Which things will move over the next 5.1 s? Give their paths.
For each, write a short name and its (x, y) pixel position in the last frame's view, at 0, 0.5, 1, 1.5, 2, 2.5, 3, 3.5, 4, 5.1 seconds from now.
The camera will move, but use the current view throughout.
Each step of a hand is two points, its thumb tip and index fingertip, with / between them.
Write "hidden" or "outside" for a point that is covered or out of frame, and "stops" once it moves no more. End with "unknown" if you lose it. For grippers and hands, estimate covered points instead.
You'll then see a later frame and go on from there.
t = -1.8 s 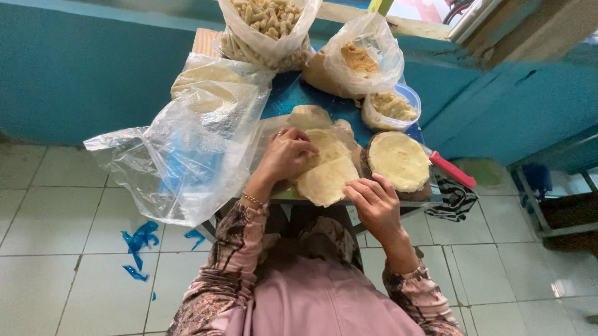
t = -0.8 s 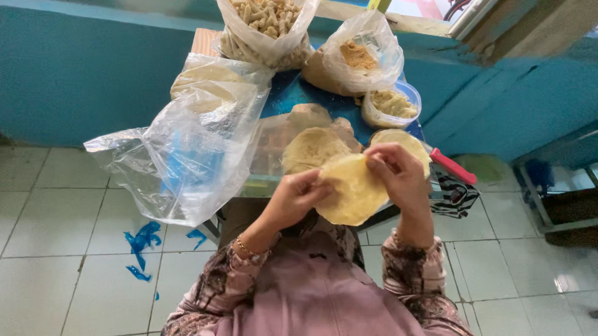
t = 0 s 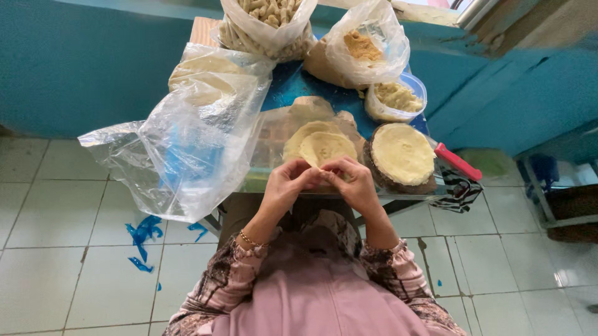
thin round pale yellow wrapper: (329, 152) (330, 156) (337, 171) (336, 187) (354, 185) (389, 180) (453, 122) (441, 129) (427, 136) (422, 140)
thin round pale yellow wrapper: (326, 152) (326, 156) (321, 168) (324, 184) (306, 181) (287, 181) (274, 185) (274, 185) (275, 186) (278, 190)
left hand: (314, 172)/(314, 172) (312, 176)/(311, 170) (308, 174)/(311, 171) (327, 164)/(316, 166) (291, 164)/(291, 172) (268, 165)/(270, 172) (274, 175)/(274, 179) (272, 177)/(273, 180) (273, 180)/(275, 182) (278, 181)/(279, 184)
right hand: (324, 173)/(324, 167) (319, 188)/(330, 171) (346, 156)/(343, 154) (336, 165)/(335, 158) (360, 164)/(359, 168) (402, 171)/(401, 164) (420, 122)/(422, 119) (386, 168)/(386, 160) (407, 173)/(412, 163) (400, 180)/(405, 168)

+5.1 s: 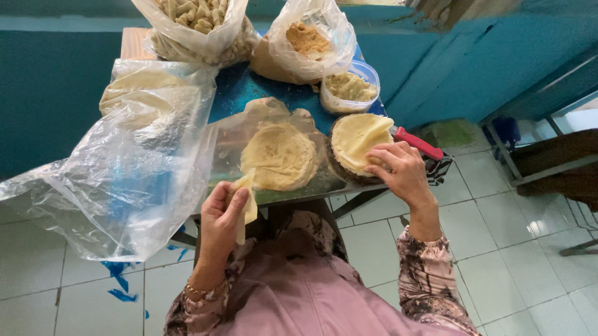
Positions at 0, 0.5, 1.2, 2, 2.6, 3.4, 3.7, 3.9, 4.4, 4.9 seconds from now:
thin round pale yellow wrapper: (246, 200) (246, 200) (276, 202) (275, 201) (348, 178) (373, 158) (362, 144) stops
left hand: (244, 191)/(246, 194) (245, 190)/(247, 193) (280, 194)/(276, 200) (278, 191)/(274, 197) (332, 147)/(338, 150) (352, 142)/(352, 142) (345, 126)/(344, 122) (342, 134)/(340, 124) (362, 159)/(363, 140) (369, 180)/(379, 158)
right hand: (368, 168)/(371, 156) (371, 166)/(368, 160) (351, 127)/(353, 126) (359, 142)/(366, 119) (370, 166)/(363, 154) (394, 144)/(390, 143) (375, 122)/(378, 120) (376, 127)/(379, 123) (374, 129)/(380, 126) (393, 124)/(398, 116)

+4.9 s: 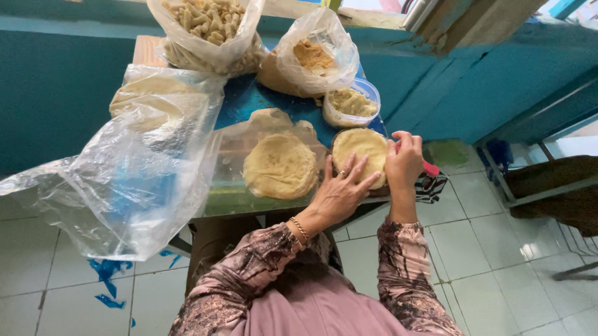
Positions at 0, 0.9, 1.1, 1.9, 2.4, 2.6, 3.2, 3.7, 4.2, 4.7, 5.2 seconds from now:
left hand: (366, 193)/(377, 173) (290, 195)/(293, 184) (294, 192)/(292, 186) (293, 181)/(290, 181) (286, 193)/(283, 184) (288, 187)/(285, 183) (278, 184)/(279, 178) (287, 174)/(283, 169) (277, 181)/(272, 163) (292, 176)/(281, 176) (285, 177)/(278, 179)
right hand: (391, 140)/(397, 133) (317, 169)/(315, 163) (319, 185)/(318, 178) (302, 185)/(302, 173) (299, 182)/(299, 177) (299, 177)/(299, 172) (295, 172)/(297, 167) (294, 170)/(294, 167) (294, 166)/(293, 166) (297, 165)/(296, 165) (288, 174)/(289, 166)

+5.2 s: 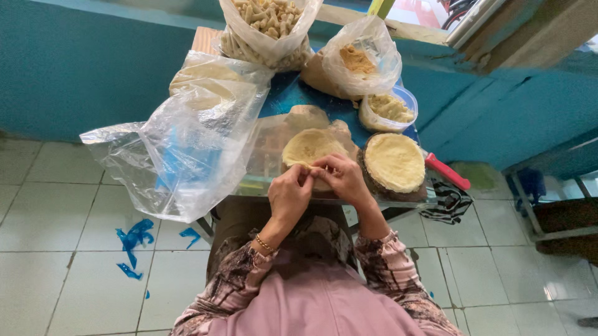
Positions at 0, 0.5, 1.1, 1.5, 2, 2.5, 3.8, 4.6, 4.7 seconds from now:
small bunch of round yellow wrappers: (313, 152) (309, 155) (310, 157) (313, 157) (316, 151) (318, 154) (298, 83) (315, 178) (314, 182)
left hand: (314, 173)/(306, 175) (310, 179)/(303, 181) (307, 184)/(300, 184) (304, 176)/(295, 175) (322, 165)/(315, 166) (312, 151)/(306, 145) (305, 61)/(306, 66) (295, 167)/(323, 166) (291, 168)/(321, 163)
right hand: (316, 172)/(318, 164) (317, 154)/(319, 153) (322, 158)/(321, 158) (333, 178)/(332, 171) (332, 168)/(331, 164) (325, 153)/(327, 147) (311, 189)/(316, 164) (316, 212)/(316, 197) (308, 225)/(309, 208)

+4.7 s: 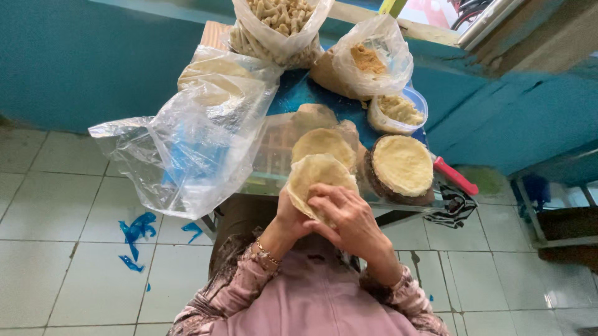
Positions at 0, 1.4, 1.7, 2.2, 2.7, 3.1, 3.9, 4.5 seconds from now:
small bunch of round yellow wrappers: (320, 182) (313, 193) (307, 198) (313, 210) (294, 201) (286, 201) (289, 205) (272, 199)
thin round pale yellow wrapper: hidden hidden (315, 198) (325, 206) (332, 206) (333, 206) (320, 207) (314, 205)
left hand: (296, 166)/(327, 163) (319, 205)/(321, 178) (302, 204)/(319, 192) (313, 212)/(321, 170) (280, 196)/(296, 160) (268, 194)/(287, 157) (279, 207)/(303, 161) (250, 184)/(266, 140)
right hand: (313, 225)/(314, 208) (321, 207)/(321, 204) (337, 196)/(330, 196) (335, 195)/(330, 182) (348, 194)/(345, 187) (355, 193)/(351, 186) (325, 194)/(327, 190) (336, 202)/(328, 204)

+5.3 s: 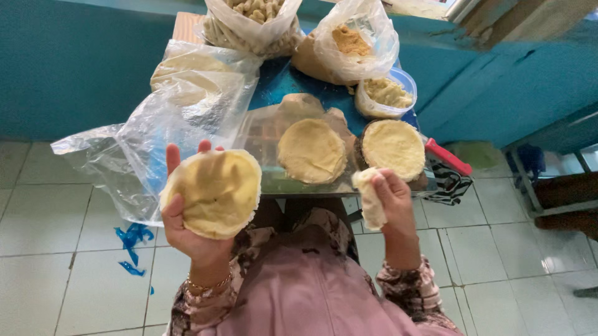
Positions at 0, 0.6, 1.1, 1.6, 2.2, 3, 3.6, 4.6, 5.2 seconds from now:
small bunch of round yellow wrappers: (213, 193) (231, 196) (236, 195) (244, 196) (251, 199) (289, 200) (310, 187) (314, 187) (313, 195)
thin round pale yellow wrapper: (370, 196) (392, 144) (396, 145) (393, 149) stops
left hand: (176, 197)/(173, 144) (199, 192)/(205, 146) (206, 190)/(215, 147) (217, 191)/(226, 147) (225, 191)/(239, 149) (263, 183)/(287, 152) (279, 172)/(302, 147) (311, 202)/(311, 154) (307, 221)/(309, 160)
right hand: (377, 175)/(369, 177) (381, 145)/(384, 139) (369, 162)/(376, 152) (410, 150)/(416, 149) (411, 142)/(419, 141) (390, 160)/(399, 136) (296, 219)/(298, 211) (316, 203)/(314, 201) (315, 208)/(315, 205)

